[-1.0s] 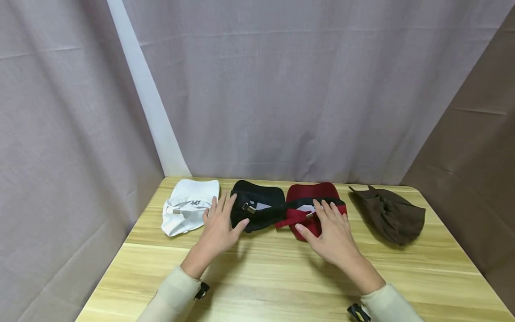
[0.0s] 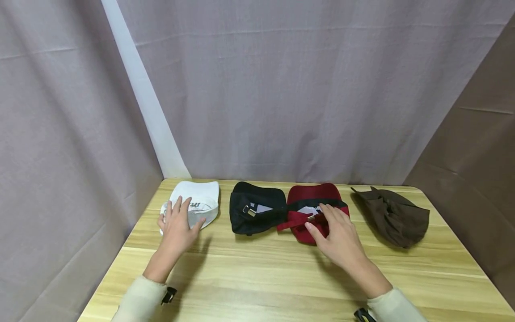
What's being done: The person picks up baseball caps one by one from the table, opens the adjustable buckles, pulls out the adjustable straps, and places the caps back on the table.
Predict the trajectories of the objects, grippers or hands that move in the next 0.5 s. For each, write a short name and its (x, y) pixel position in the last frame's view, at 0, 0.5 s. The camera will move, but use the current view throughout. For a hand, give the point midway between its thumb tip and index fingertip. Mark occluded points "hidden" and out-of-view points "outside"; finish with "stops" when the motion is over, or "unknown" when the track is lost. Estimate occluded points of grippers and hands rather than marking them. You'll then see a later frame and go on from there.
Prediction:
left hand: (207, 208) (184, 213)

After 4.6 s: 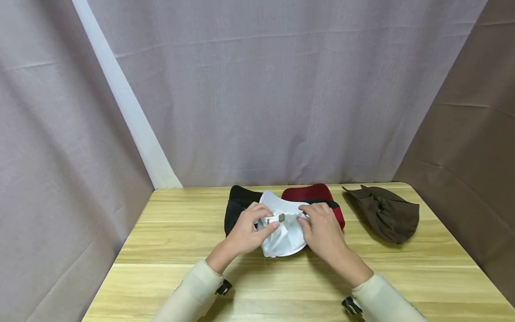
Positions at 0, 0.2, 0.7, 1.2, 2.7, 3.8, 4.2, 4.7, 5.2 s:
right hand: (306, 213) (303, 216) (290, 219) (293, 220) (293, 222) (286, 225) (287, 226) (290, 225) (292, 226)

